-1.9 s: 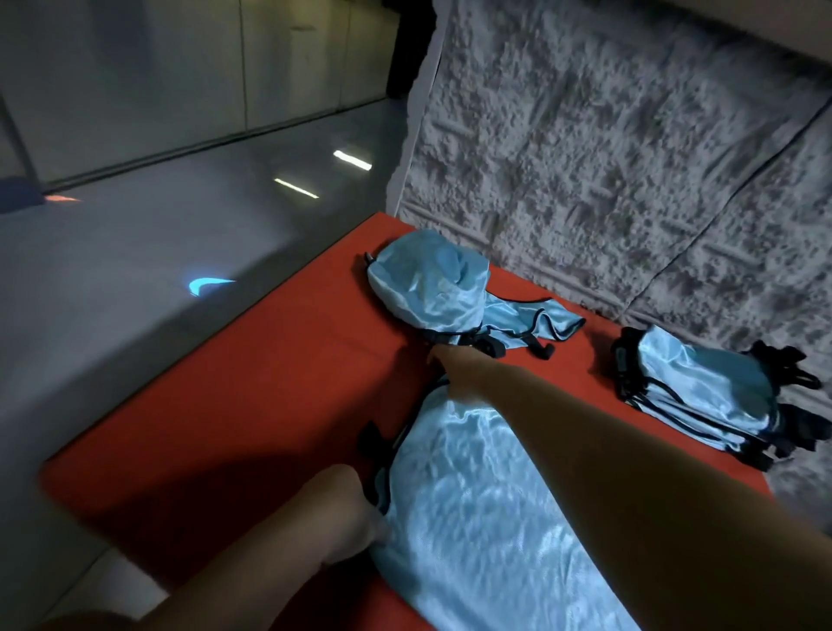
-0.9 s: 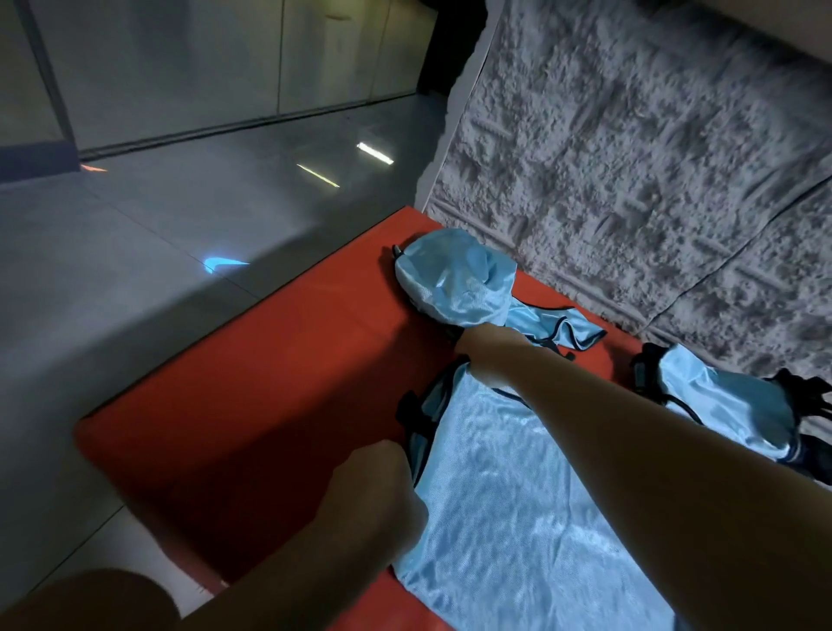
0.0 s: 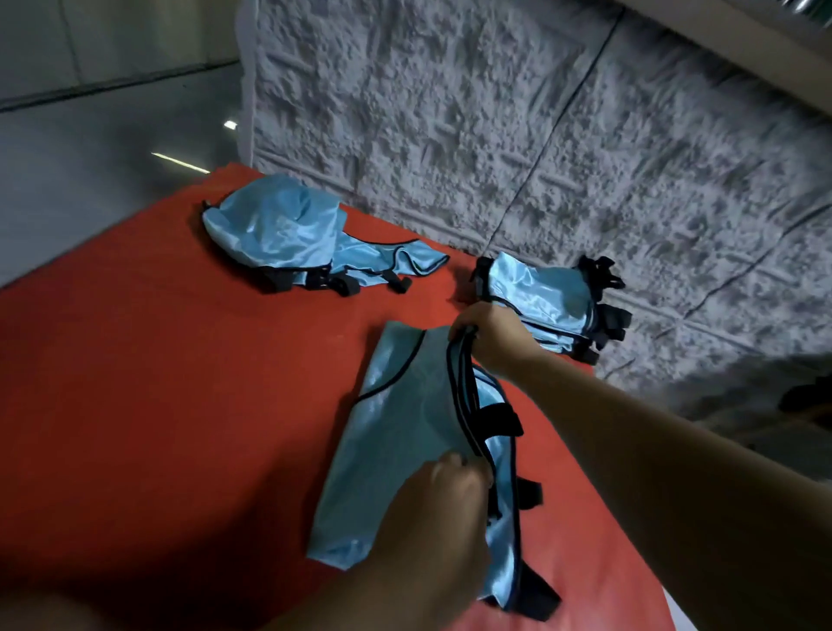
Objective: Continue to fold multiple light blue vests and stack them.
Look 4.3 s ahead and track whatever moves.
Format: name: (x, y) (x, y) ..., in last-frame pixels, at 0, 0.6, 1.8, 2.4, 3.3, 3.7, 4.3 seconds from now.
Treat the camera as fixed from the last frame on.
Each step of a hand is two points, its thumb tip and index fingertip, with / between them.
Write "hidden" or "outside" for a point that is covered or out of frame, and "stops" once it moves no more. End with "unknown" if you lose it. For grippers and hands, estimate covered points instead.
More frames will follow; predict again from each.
light blue vest with black trim: (416, 449) (426, 465) (433, 442) (426, 460) (428, 458) stops
left hand: (460, 497)/(488, 484) outside/(497, 590) (446, 516)/(415, 485) (449, 536)/(425, 480) (456, 510)/(444, 441) (456, 529)/(429, 474) (455, 532)/(430, 471)
right hand: (479, 343)/(451, 342) (523, 395)/(498, 385) (456, 372)/(457, 371) (448, 374)/(455, 366) (439, 345)/(454, 357) (448, 360)/(451, 359) (466, 369)/(473, 367)

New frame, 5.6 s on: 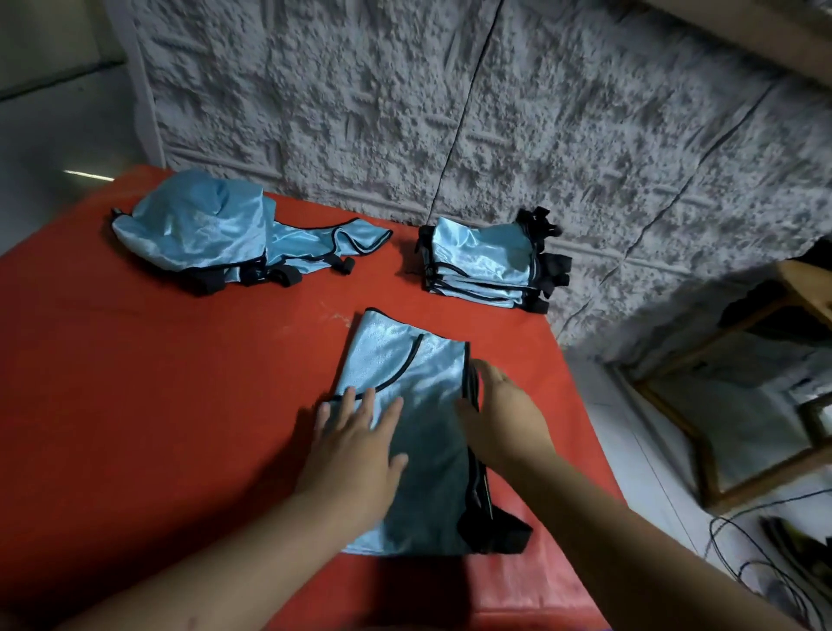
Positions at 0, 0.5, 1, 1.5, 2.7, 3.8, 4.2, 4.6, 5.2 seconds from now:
light blue vest with black trim: (410, 442) (425, 473) (436, 480) (422, 480) (423, 446) (425, 404) (421, 395) (427, 407) (485, 443)
left hand: (406, 449)/(399, 391) (332, 505)/(307, 528) (319, 497)/(329, 498) (315, 539)/(341, 516) (363, 405)/(339, 413) (397, 398)/(389, 357) (353, 385)/(342, 382) (351, 441)/(353, 380) (438, 398)/(418, 389)
right hand: (458, 394)/(477, 364) (481, 527)/(499, 541) (482, 511)/(505, 503) (476, 593)/(474, 533) (488, 433)/(480, 399) (404, 433)/(431, 417) (451, 392)/(468, 336) (411, 447)/(439, 470) (499, 399)/(520, 394)

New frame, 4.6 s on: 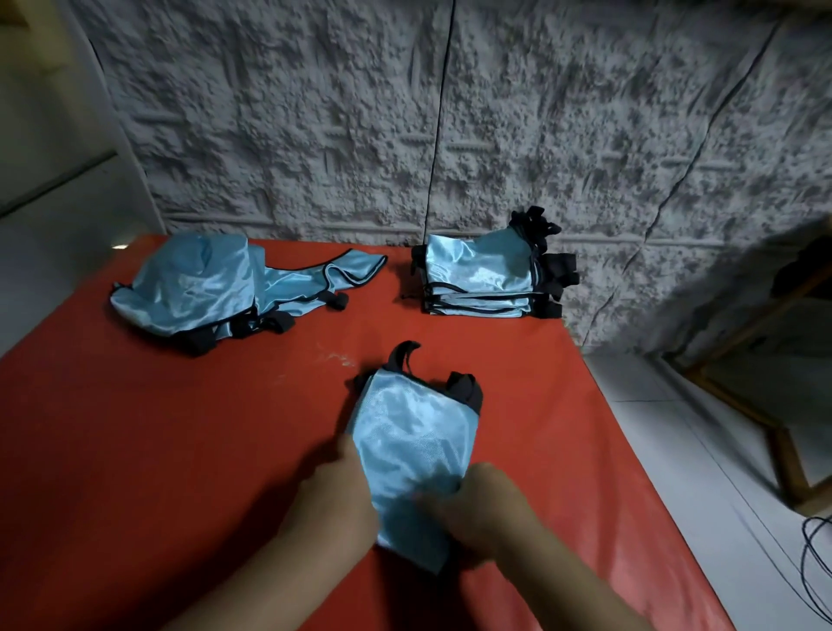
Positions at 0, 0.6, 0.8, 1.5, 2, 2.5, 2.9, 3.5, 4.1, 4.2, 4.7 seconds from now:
light blue vest with black trim: (413, 458) (478, 493) (468, 493) (467, 484) (481, 477) (496, 336) (490, 248) (474, 257) stops
light blue vest with black trim: (291, 288) (291, 288) (291, 288) (291, 288) (291, 288) (291, 288) (291, 288) (291, 288) (293, 284) (293, 287) (320, 361)
crumpled light blue vest: (189, 285) (189, 285) (189, 285) (189, 285) (189, 285) (189, 285) (189, 285) (189, 285) (189, 285) (189, 285) (234, 309)
left hand: (350, 497)/(348, 427) (437, 438)/(416, 430) (414, 441)/(385, 426) (427, 465)/(418, 447) (440, 457)/(428, 451) (442, 337)/(428, 316) (456, 245)/(449, 245) (446, 262)/(417, 250) (334, 305)/(333, 298) (332, 311)/(334, 305) (341, 411)/(339, 407)
right hand: (416, 496)/(452, 516) (511, 428)/(535, 417) (524, 461)/(560, 473) (523, 453)/(526, 458) (538, 455)/(530, 451) (539, 315)/(536, 320) (512, 213)/(531, 223) (486, 267)/(494, 259) (403, 272)/(404, 284) (374, 296)/(374, 306) (350, 359)/(357, 363)

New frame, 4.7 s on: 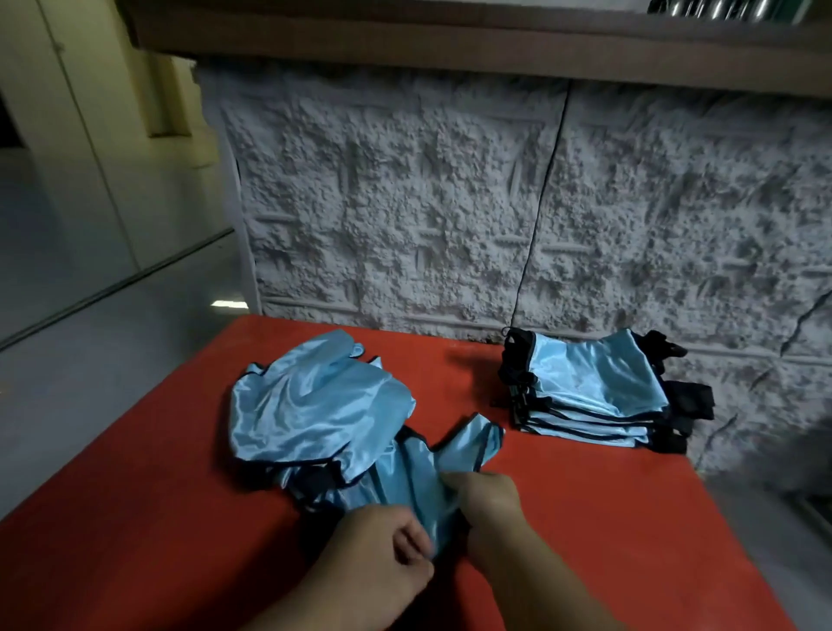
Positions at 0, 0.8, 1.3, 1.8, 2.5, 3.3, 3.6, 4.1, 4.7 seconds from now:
light blue vest with black trim: (397, 481) (401, 467) (461, 489) (455, 511) (390, 584) outside outside outside outside
crumpled light blue vest: (316, 410) (303, 349) (289, 359) stops
left hand: (425, 571)/(424, 566) (335, 388)/(317, 364) (402, 419)/(381, 405) (510, 550)/(485, 500) (346, 488)/(382, 467) (346, 433)/(356, 451) (433, 544)/(441, 523) (400, 438)/(425, 491) (366, 469)/(362, 406)
right hand: (432, 486)/(439, 491) (494, 505)/(495, 506) (541, 501)/(538, 499) (425, 609)/(397, 563) (491, 529)/(470, 468) (476, 588)/(458, 570) (446, 503)/(467, 496) (477, 515)/(454, 504) (649, 356)/(640, 410)

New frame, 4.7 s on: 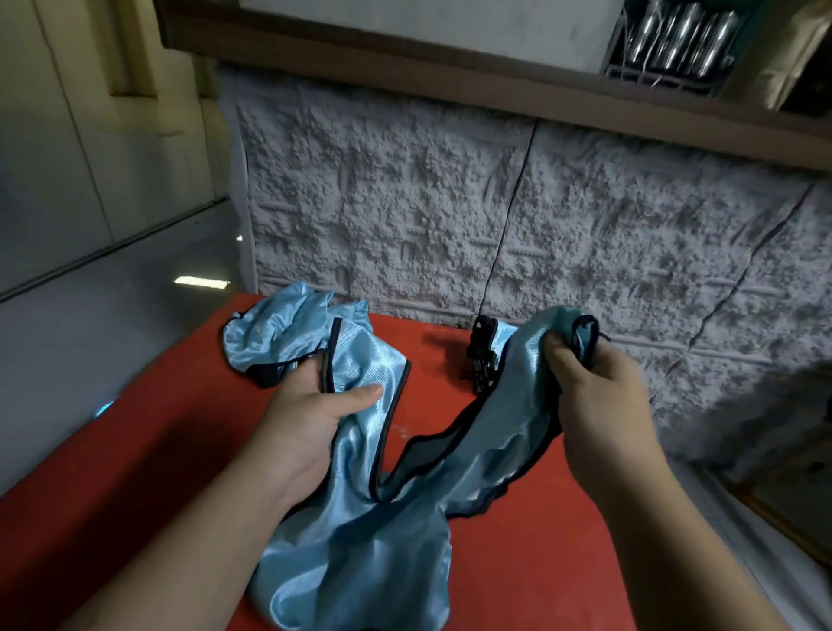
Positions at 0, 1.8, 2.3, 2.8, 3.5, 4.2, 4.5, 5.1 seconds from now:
light blue vest with black trim: (390, 527) (389, 484) (389, 492) (374, 554) (367, 548) (348, 598) (380, 628) outside
left hand: (380, 395)/(375, 360) (334, 317)/(315, 302) unknown
right hand: (544, 331)/(542, 363) (484, 315)/(495, 301) unknown

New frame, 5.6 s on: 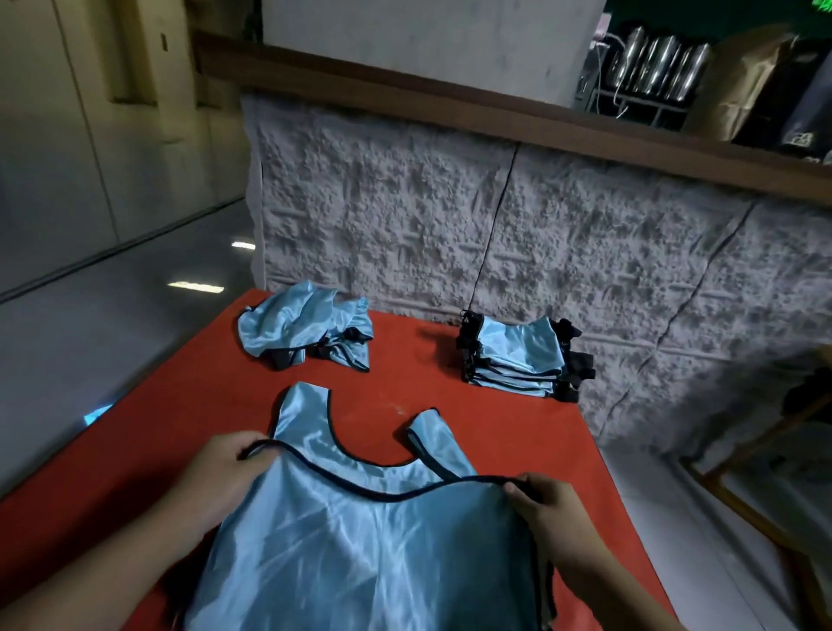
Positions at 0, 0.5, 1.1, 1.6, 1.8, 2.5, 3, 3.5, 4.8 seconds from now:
light blue vest with black trim: (377, 540) (369, 521) (390, 513) (369, 474) (373, 476) (381, 475) stops
left hand: (276, 454)/(287, 462) (311, 440)/(320, 445) (312, 441)/(318, 445) (290, 391)/(281, 407) (298, 385)/(284, 401) (359, 393)/(350, 386) (346, 449)/(324, 416) (346, 412)/(343, 388) (259, 474)/(252, 436)
right hand: (505, 488)/(499, 505) (423, 478)/(415, 479) (472, 431)/(467, 431) (477, 433)/(480, 433) (486, 420)/(486, 428) (435, 413)/(445, 385) (478, 475)/(510, 455) (429, 429)/(441, 407) (434, 501)/(449, 465)

